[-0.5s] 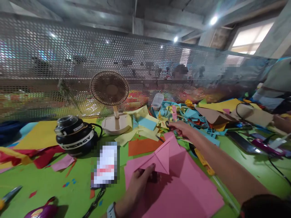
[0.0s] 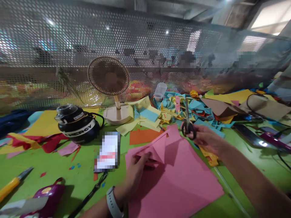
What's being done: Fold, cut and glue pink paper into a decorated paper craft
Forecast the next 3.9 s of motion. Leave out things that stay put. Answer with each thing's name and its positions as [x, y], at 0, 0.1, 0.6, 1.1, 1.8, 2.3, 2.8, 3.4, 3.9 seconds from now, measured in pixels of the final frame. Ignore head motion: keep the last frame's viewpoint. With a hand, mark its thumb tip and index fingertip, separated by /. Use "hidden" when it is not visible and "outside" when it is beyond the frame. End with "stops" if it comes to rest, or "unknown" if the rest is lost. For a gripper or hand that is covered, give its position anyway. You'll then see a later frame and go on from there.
black-handled scissors: [188, 123] [190, 135] [180, 164] [170, 171] [181, 148] [180, 151] [175, 175] [171, 176] [171, 175]
folded pink paper piece: [155, 150] [154, 151] [153, 148] [149, 153] [157, 151] [162, 153] [150, 144] [152, 145] [152, 144]
left hand: [152, 152]/[154, 159] [152, 152]/[153, 159] [148, 152]/[146, 158] [145, 152]/[143, 158] [150, 155]/[153, 163] [159, 161]/[160, 169] [146, 149]/[143, 157] [149, 150]/[148, 155] [151, 151]/[147, 155]
right hand: [187, 136]/[185, 133] [189, 150]/[186, 145] [181, 185]/[176, 175] [169, 182]/[175, 178] [170, 157]/[174, 146] [169, 157]/[176, 145] [167, 185]/[172, 185] [165, 187]/[168, 186] [164, 185]/[169, 186]

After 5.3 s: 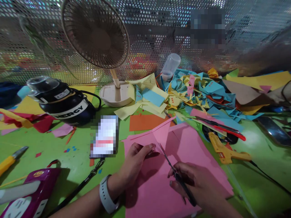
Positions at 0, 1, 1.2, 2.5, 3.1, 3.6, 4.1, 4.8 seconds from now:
black-handled scissors: [176, 173] [175, 171] [175, 171] [175, 168] [174, 168] [192, 160] [180, 122] [182, 126]
folded pink paper piece: [158, 136] [158, 141] [158, 141] [162, 145] [161, 145] [154, 135] [157, 149] [157, 165]
left hand: [153, 143]/[147, 150] [156, 145]/[150, 151] [155, 145]/[150, 151] [162, 153]/[152, 169] [161, 154]/[153, 169] [156, 143]/[156, 148] [153, 156]/[153, 165] [156, 173]/[147, 194]
right hand: [167, 184]/[170, 181] [168, 181]/[170, 181] [169, 180]/[170, 181] [167, 178]/[168, 177] [167, 180]/[171, 181] [186, 170]/[186, 155] [179, 127]/[183, 126] unknown

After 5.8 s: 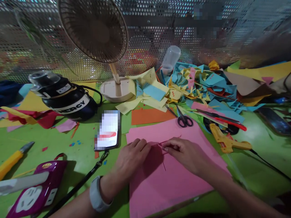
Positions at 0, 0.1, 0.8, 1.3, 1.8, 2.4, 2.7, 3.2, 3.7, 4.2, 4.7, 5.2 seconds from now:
left hand: [145, 151]/[151, 147] [145, 151]/[149, 149] [150, 165]/[158, 156] [170, 174]/[163, 153] [172, 176]/[162, 155] [172, 175]/[162, 154] [171, 174]/[161, 153] [167, 170]/[162, 156] [168, 170]/[164, 156] [165, 149]/[155, 169] [167, 155]/[159, 172] [162, 160]/[157, 177]
right hand: [166, 147]/[161, 149] [165, 148]/[161, 150] [165, 145]/[162, 138] [166, 145]/[162, 137] [165, 145]/[161, 137] [165, 145]/[161, 140] [166, 144]/[162, 140] [164, 166]/[161, 149] [167, 169]/[165, 147] [168, 167]/[166, 149] stops

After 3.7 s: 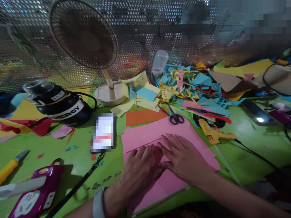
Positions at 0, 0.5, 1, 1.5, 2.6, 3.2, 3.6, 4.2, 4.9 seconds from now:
left hand: [162, 165]/[158, 152] [157, 145]/[150, 164] [160, 151]/[153, 166] [156, 155]/[151, 171] [158, 167]/[149, 144] [158, 173]/[149, 143] [160, 174]/[150, 142] stops
right hand: [161, 164]/[159, 144] [162, 161]/[159, 146] [162, 162]/[158, 145] [162, 161]/[158, 145] [167, 159]/[161, 142] [164, 148]/[160, 130] [162, 162]/[157, 157] [160, 162]/[158, 156] [164, 166]/[161, 155]

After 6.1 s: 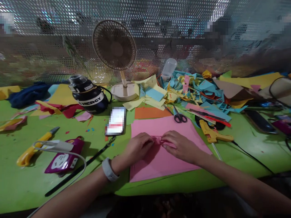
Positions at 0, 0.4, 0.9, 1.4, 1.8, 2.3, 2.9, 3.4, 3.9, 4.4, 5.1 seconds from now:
left hand: [152, 142]/[155, 144] [152, 141]/[153, 143] [155, 140]/[152, 144] [155, 138]/[153, 142] [153, 139]/[155, 139] [160, 161]/[158, 142] [163, 165]/[160, 141] stops
right hand: [164, 146]/[161, 142] [163, 148]/[158, 142] [163, 147]/[158, 143] [164, 145]/[159, 142] [166, 145]/[159, 141] [165, 147]/[159, 142] [169, 139]/[165, 136] [165, 139]/[166, 148] [163, 141]/[163, 146] [164, 141]/[164, 144] [164, 146]/[161, 138]

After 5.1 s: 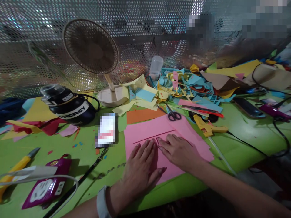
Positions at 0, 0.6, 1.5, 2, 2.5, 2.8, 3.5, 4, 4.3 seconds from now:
left hand: [162, 169]/[158, 145] [162, 170]/[158, 144] [163, 169]/[158, 141] [163, 168]/[157, 144] [162, 171]/[156, 144] [163, 172]/[156, 144] [156, 175]/[151, 147] [159, 142]/[151, 159] [158, 147]/[150, 159]
right hand: [162, 148]/[158, 140] [162, 148]/[158, 140] [161, 148]/[156, 138] [163, 152]/[157, 143] [163, 147]/[160, 145] [159, 144]/[164, 148] stops

